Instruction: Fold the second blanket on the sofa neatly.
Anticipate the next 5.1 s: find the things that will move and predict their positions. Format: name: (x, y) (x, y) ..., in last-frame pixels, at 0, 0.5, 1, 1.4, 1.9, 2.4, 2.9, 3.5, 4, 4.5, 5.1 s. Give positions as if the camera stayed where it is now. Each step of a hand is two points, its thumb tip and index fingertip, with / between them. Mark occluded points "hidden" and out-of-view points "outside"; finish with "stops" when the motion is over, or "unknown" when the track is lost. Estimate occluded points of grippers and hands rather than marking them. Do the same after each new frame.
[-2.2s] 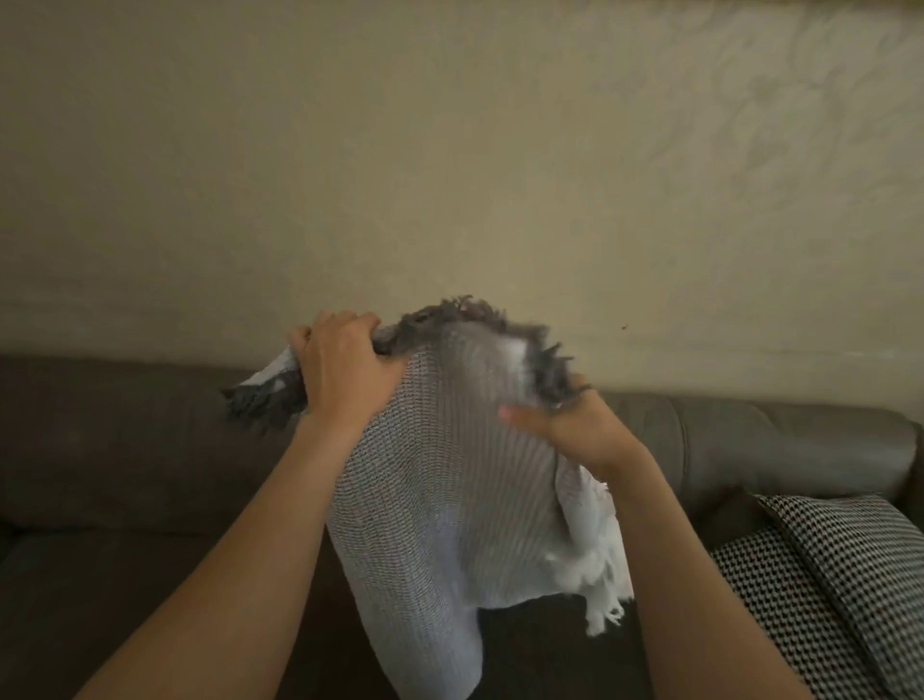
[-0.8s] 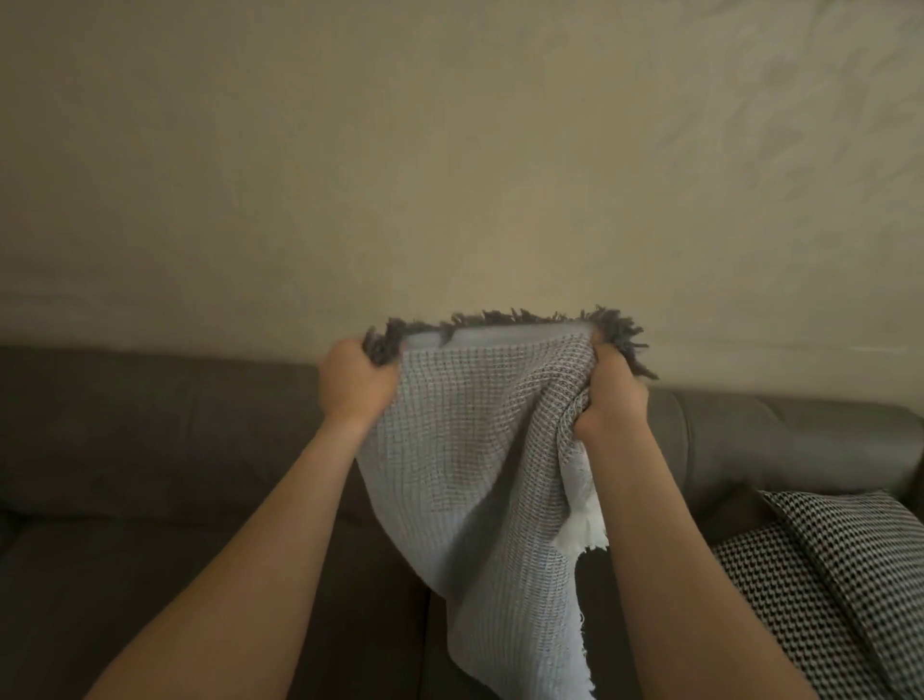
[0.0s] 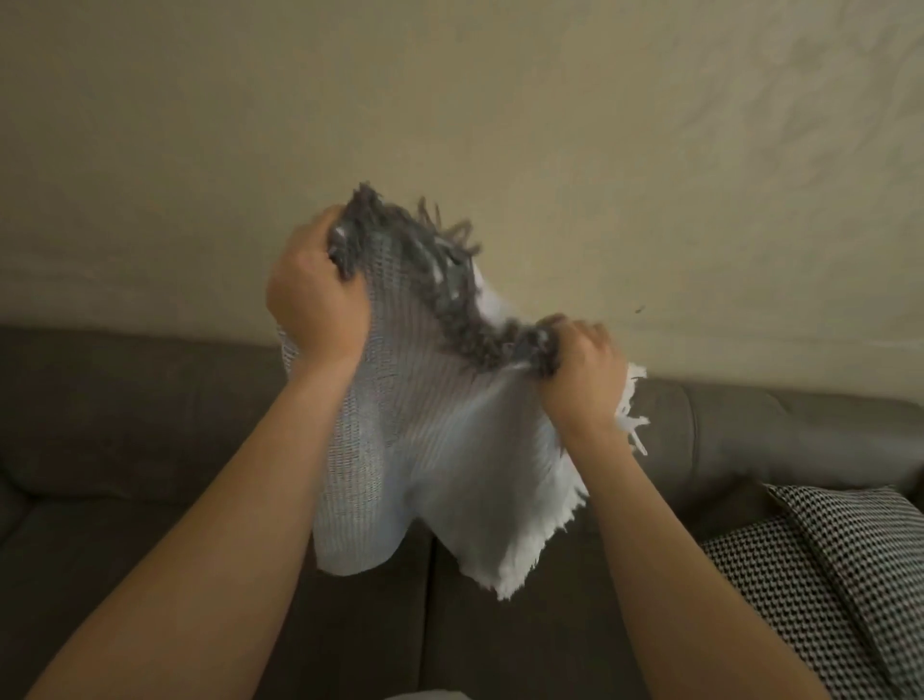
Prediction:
gray and white knitted fringed blanket: (440, 404) (468, 420) (455, 455) (453, 515) (458, 512) (455, 499) (465, 532) (472, 519) (471, 520) (461, 473) (519, 413)
left hand: (333, 235)/(345, 217) (367, 249)/(381, 234) (343, 304)/(356, 322) (457, 387)/(447, 412) (465, 390)/(467, 401) (432, 380)/(433, 391) (463, 454)/(472, 459) (448, 419)/(445, 448) (480, 417)/(473, 439) (426, 374)/(426, 344) (491, 297)/(518, 326)
right hand: (551, 365)/(545, 335) (548, 379)/(561, 383) (539, 360)/(550, 365) (467, 408)/(469, 408) (470, 428)/(490, 440) (471, 435)/(482, 428) (461, 463)/(467, 453) (501, 449)/(524, 438) (468, 440)/(462, 412) (517, 377)/(505, 334) (587, 237)/(600, 243)

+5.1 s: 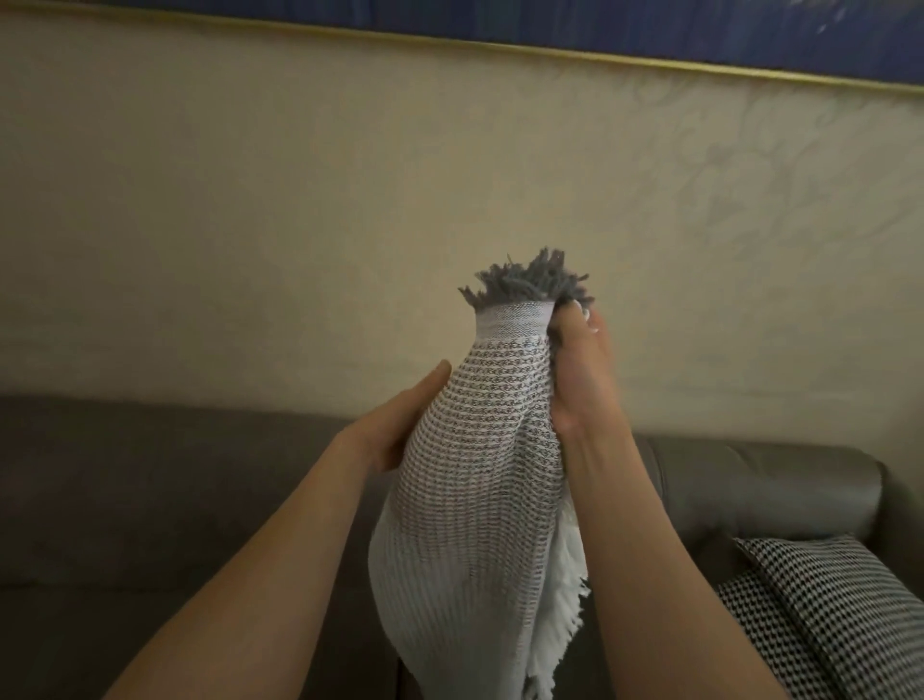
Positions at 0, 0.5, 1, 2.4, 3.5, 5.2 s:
gray and white knitted fringed blanket: (484, 483) (474, 483) (425, 441) (448, 459) (427, 500) (416, 550)
left hand: (455, 369)/(482, 395) (418, 372)/(411, 356) (372, 355)/(348, 377) (449, 448)/(464, 446) (377, 440)/(388, 442) unknown
right hand: (538, 318)/(548, 325) (588, 347)/(578, 314) (527, 371)/(517, 326) (449, 335)/(457, 327) (467, 524)/(474, 529) (456, 563)/(458, 507)

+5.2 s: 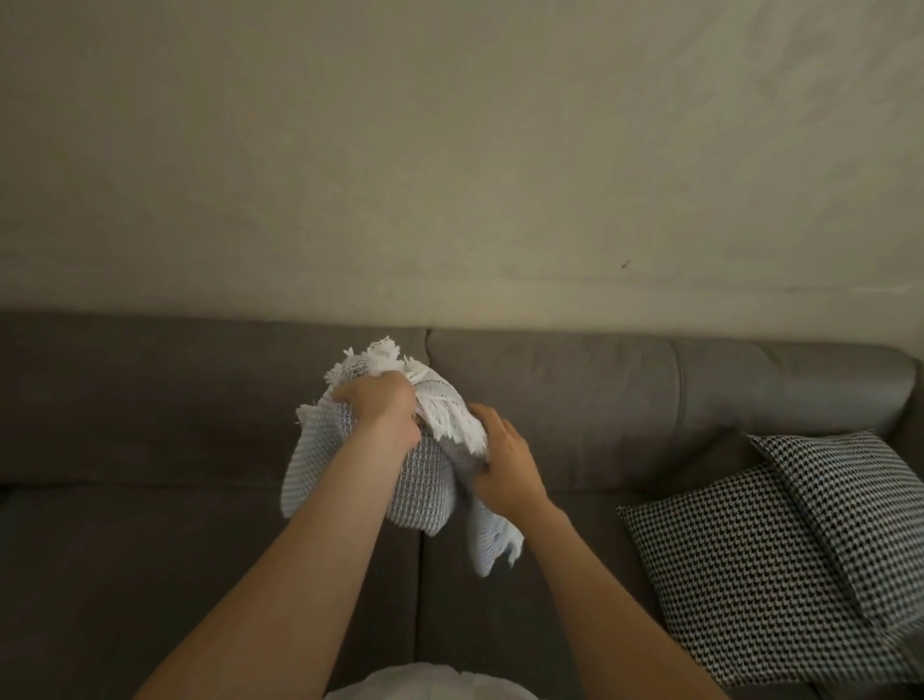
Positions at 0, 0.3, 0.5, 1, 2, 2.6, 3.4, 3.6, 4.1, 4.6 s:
gray and white knitted fringed blanket: (426, 455) (405, 439) (409, 437) (425, 457) (396, 417) (412, 418) (411, 431) (410, 414) (406, 420) (434, 526)
right hand: (466, 466)/(468, 412) (512, 472)/(508, 484) (499, 484)/(493, 498) (425, 421)/(430, 374) (423, 472)/(466, 390) (438, 453)/(468, 394) (481, 473)/(459, 433) (418, 490)/(431, 439) (444, 429)/(446, 417) (416, 502)/(415, 469)

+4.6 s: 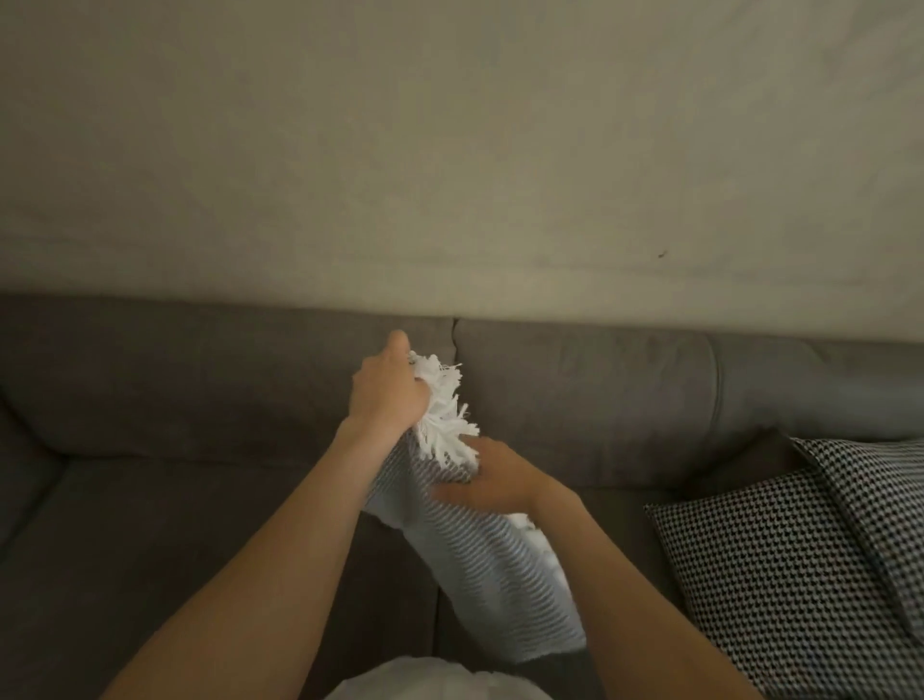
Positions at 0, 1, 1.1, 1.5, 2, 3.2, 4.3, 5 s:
gray and white knitted fringed blanket: (455, 512) (429, 478) (424, 481) (450, 439) (427, 449) (431, 381) (522, 466) (493, 459)
left hand: (404, 381)/(404, 359) (381, 369)/(407, 331) (381, 362)/(401, 304) (397, 349)/(397, 325) (426, 355)/(398, 336) (409, 281)/(418, 253) (481, 432)/(461, 382) (472, 401)/(478, 383)
right hand: (437, 488)/(437, 456) (470, 435)/(483, 415) (476, 428)/(484, 421) (517, 412)/(507, 368) (466, 429)/(461, 416) (428, 403)/(449, 369) (516, 412)/(501, 406) (506, 401)/(504, 350)

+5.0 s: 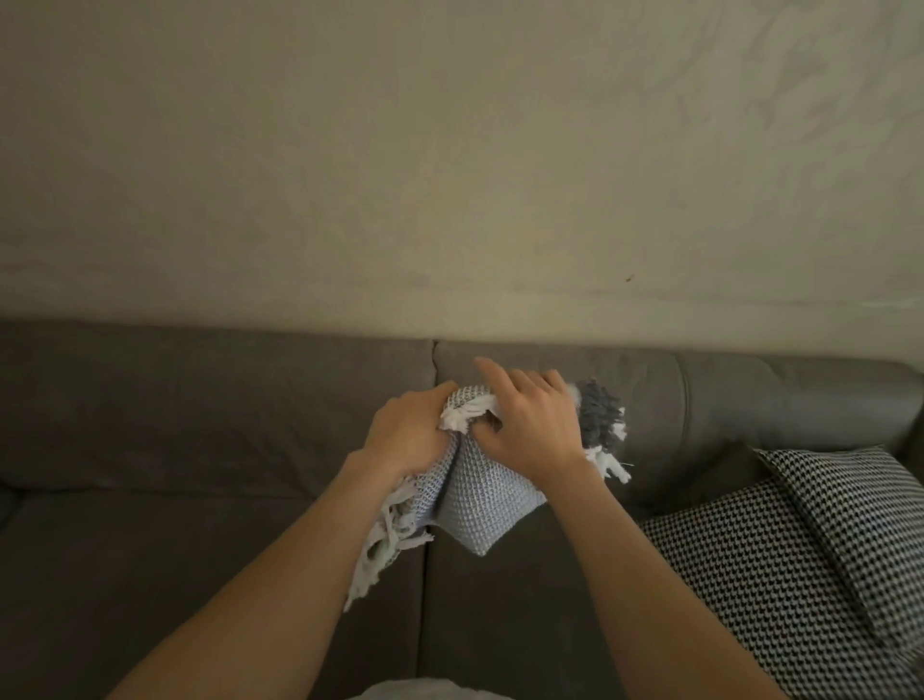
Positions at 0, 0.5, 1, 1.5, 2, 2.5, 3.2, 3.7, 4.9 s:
gray and white knitted fringed blanket: (476, 473) (465, 486) (477, 532) (464, 475) (452, 468) (460, 471) (457, 508) (444, 487) (470, 494)
left hand: (455, 418)/(460, 400) (433, 448)/(440, 439) (432, 456)/(441, 459) (413, 461)/(440, 421) (393, 449)/(406, 443) (387, 426)/(374, 423) (382, 447)/(352, 448) (390, 469)/(389, 429) (482, 473)/(483, 425)
right hand: (488, 416)/(484, 368) (524, 447)/(522, 437) (547, 482)/(545, 476) (537, 415)/(551, 435) (541, 422)/(525, 437) (540, 433)/(518, 431) (533, 435)/(562, 427) (496, 500)/(512, 442) (529, 472)/(494, 363)

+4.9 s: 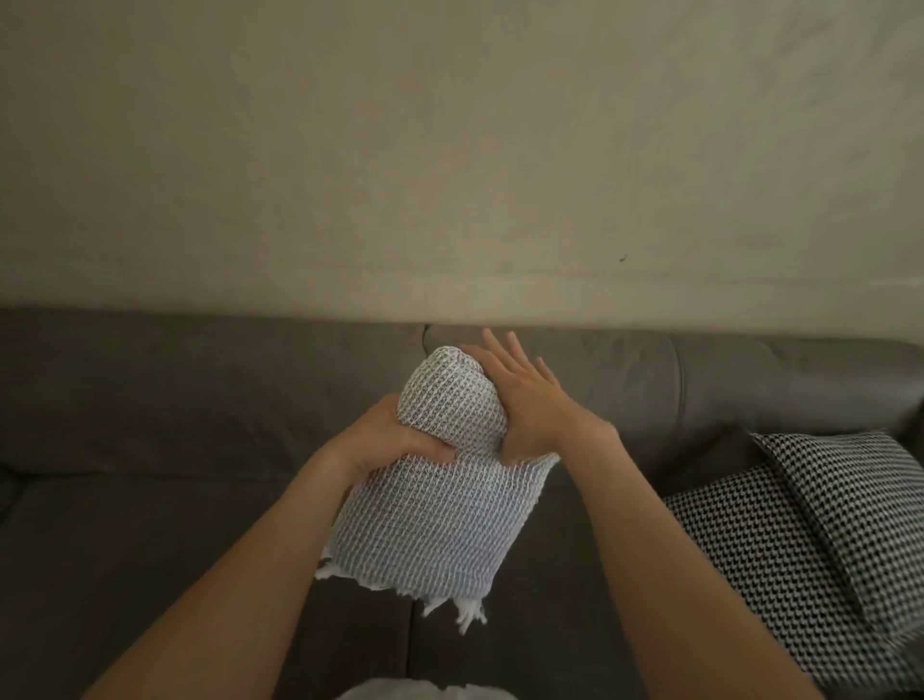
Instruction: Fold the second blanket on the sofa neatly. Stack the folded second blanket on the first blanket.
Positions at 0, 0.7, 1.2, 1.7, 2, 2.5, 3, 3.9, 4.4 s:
gray and white knitted fringed blanket: (440, 483) (387, 500) (104, 503) outside outside outside outside outside outside
left hand: (451, 462)/(456, 413) (364, 479)/(355, 423) (94, 456)/(106, 429) outside outside outside outside outside outside
right hand: (502, 460)/(467, 349) (405, 496)/(409, 450) (152, 428)/(254, 388) outside/(32, 475) outside outside outside outside outside

